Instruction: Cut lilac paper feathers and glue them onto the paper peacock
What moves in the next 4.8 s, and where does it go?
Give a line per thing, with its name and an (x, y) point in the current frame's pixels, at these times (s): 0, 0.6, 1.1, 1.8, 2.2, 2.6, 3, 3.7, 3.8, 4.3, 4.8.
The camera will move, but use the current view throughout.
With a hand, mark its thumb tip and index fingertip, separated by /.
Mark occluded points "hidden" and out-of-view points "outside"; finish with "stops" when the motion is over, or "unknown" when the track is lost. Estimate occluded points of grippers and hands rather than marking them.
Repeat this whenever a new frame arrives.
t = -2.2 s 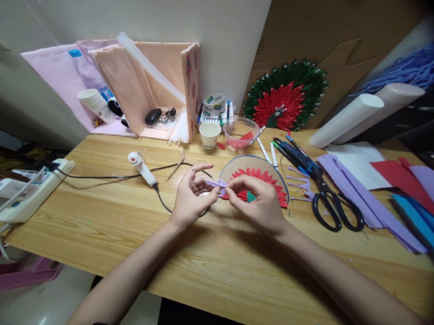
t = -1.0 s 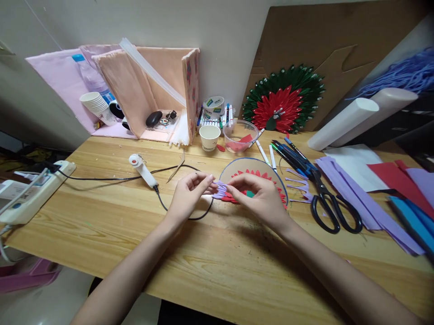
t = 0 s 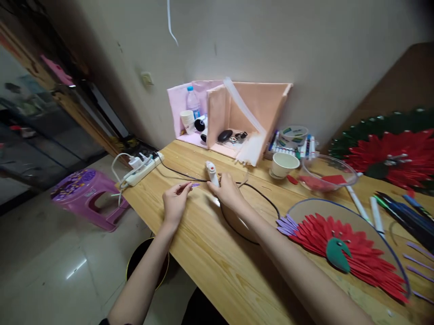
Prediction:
small lilac paper feather: (195, 185) (189, 186) (190, 187) (191, 188) (190, 188) (179, 184) (194, 188) (300, 204) (298, 202) (279, 199) (279, 198)
white hot glue gun: (213, 175) (212, 194) (213, 195) (214, 195) (214, 194) (206, 169) (198, 167) stops
left hand: (192, 185)/(192, 182) (186, 185)/(186, 184) (188, 186)/(188, 185) (188, 186)/(187, 185) (187, 186)/(187, 185) (176, 185)/(176, 184) (190, 187)/(188, 183) (297, 199)/(291, 198) (295, 199)/(289, 198) (277, 195)/(272, 196) (276, 194)/(272, 196)
right hand: (211, 182)/(216, 178) (208, 204)/(207, 206) (209, 204)/(209, 210) (209, 204)/(210, 212) (209, 204)/(211, 213) (199, 177)/(200, 179) (194, 174)/(198, 172) outside/(428, 260) (431, 253)/(409, 252) (299, 215)/(292, 214) (299, 220)/(294, 220)

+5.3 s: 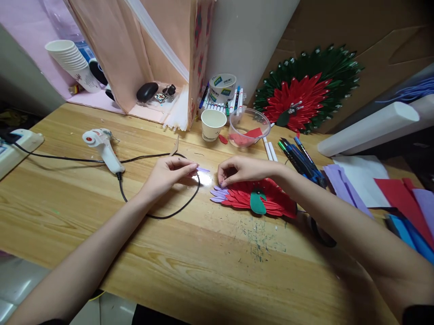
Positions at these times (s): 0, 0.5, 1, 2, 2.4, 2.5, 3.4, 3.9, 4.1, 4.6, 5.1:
small lilac paper feather: (203, 170) (203, 171) (216, 174) (225, 175) (223, 174) (223, 174) (230, 181) stops
left hand: (199, 167)/(198, 168) (199, 168)/(198, 169) (213, 172)/(212, 171) (225, 172)/(222, 168) (222, 171)/(218, 167) (222, 171)/(219, 168) (231, 179)/(227, 174) (232, 181)/(229, 174) (232, 181)/(231, 174) (229, 179)/(228, 172) (227, 180)/(228, 173)
right hand: (223, 186)/(222, 186) (218, 188)/(219, 188) (250, 177)/(248, 179) (240, 188)/(237, 187) (236, 186)/(236, 189) (236, 186)/(237, 189) (236, 185)/(238, 188) (236, 185)/(237, 189) (236, 185)/(237, 188) (237, 182)/(235, 185) (238, 181)/(237, 185)

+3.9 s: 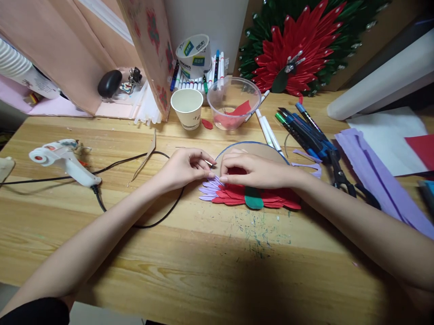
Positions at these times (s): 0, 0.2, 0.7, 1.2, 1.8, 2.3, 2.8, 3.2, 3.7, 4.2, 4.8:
left hand: (218, 176)/(215, 167) (218, 176)/(217, 167) (215, 174)/(214, 165) (213, 175)/(214, 166) (216, 174)/(217, 165) (217, 172)/(218, 164) (217, 172)/(218, 165) (220, 177)/(218, 160) (216, 178)/(218, 178) (220, 179)/(219, 181) (223, 180)/(214, 181)
right hand: (221, 181)/(225, 184) (221, 182)/(225, 183) (221, 178)/(222, 181) (223, 176)/(224, 180) (229, 187)/(227, 188) (228, 187)/(225, 188) (228, 188)/(225, 188) (249, 189)/(240, 188) (266, 200)/(255, 199) (272, 199)/(258, 200) (279, 202)/(261, 202)

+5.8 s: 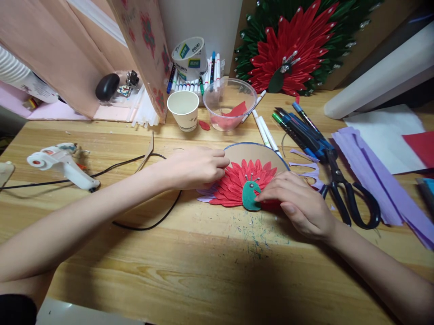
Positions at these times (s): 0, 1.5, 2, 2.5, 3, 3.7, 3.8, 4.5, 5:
red paper peacock on cardboard semicircle: (250, 177) (250, 177) (250, 177) (250, 177) (250, 177) (247, 178) (246, 176) (232, 174) (238, 174)
left hand: (221, 178)/(212, 178) (221, 181)/(214, 180) (213, 196)/(213, 193) (218, 198)/(216, 194) (214, 191)/(215, 190) (201, 191)/(204, 185) (200, 190)/(204, 185) (200, 193)/(190, 170) (200, 202)/(202, 185)
right hand: (283, 206)/(258, 203) (282, 202)/(258, 202) (280, 203)/(256, 202) (280, 204)/(256, 203) (279, 206)/(256, 203) (293, 192)/(291, 181) (293, 191)/(291, 181) (286, 205)/(277, 193) (294, 204)/(285, 180)

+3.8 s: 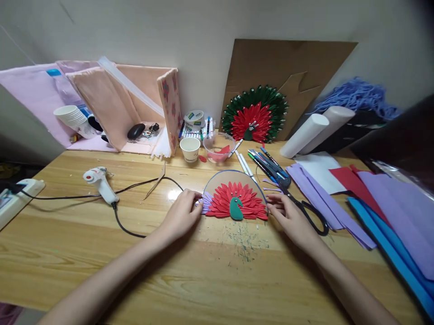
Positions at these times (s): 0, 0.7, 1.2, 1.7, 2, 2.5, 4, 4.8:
red paper peacock on cardboard semicircle: (235, 196) (225, 195) (230, 194) (257, 176) (275, 166) (256, 177) (232, 198) (233, 200)
left hand: (202, 202)/(204, 200) (203, 203)/(194, 188) (203, 206)/(204, 197) (203, 199)/(203, 190) (172, 177)/(173, 185) (184, 187)/(191, 186) (197, 200)/(192, 193) (188, 191)/(192, 193)
right hand: (267, 204)/(266, 198) (262, 212)/(257, 206) (264, 207)/(259, 195) (292, 196)/(291, 194) (308, 191)/(309, 191) (295, 196)/(292, 198) (268, 210)/(267, 210) (268, 209)/(265, 208)

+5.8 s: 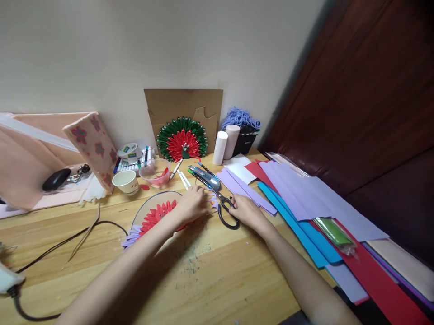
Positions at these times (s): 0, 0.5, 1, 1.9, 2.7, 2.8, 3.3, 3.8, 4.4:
large black scissors: (224, 202) (234, 182) (219, 189) (274, 173) (249, 181) (248, 181) (244, 190) (256, 192) (241, 186)
jagged lilac paper offcut: (213, 200) (206, 188) (156, 176) stops
folded lilac paper sheet: (237, 188) (237, 188) (237, 188) (243, 187) (212, 196) (211, 194) (213, 190) (215, 175) (208, 163)
left hand: (209, 211)/(208, 196) (204, 186)/(201, 190) (148, 167)/(158, 163) (234, 180)/(230, 179) (220, 186)/(223, 187) (217, 185)/(219, 187) (212, 186)/(218, 189) unknown
right hand: (235, 206)/(233, 206) (235, 187)/(236, 186) (225, 195)/(227, 194) (257, 175)/(261, 180) (231, 189)/(239, 189) (231, 188)/(239, 189) (231, 196)/(241, 196) (237, 188)/(247, 196) (235, 186)/(236, 193)

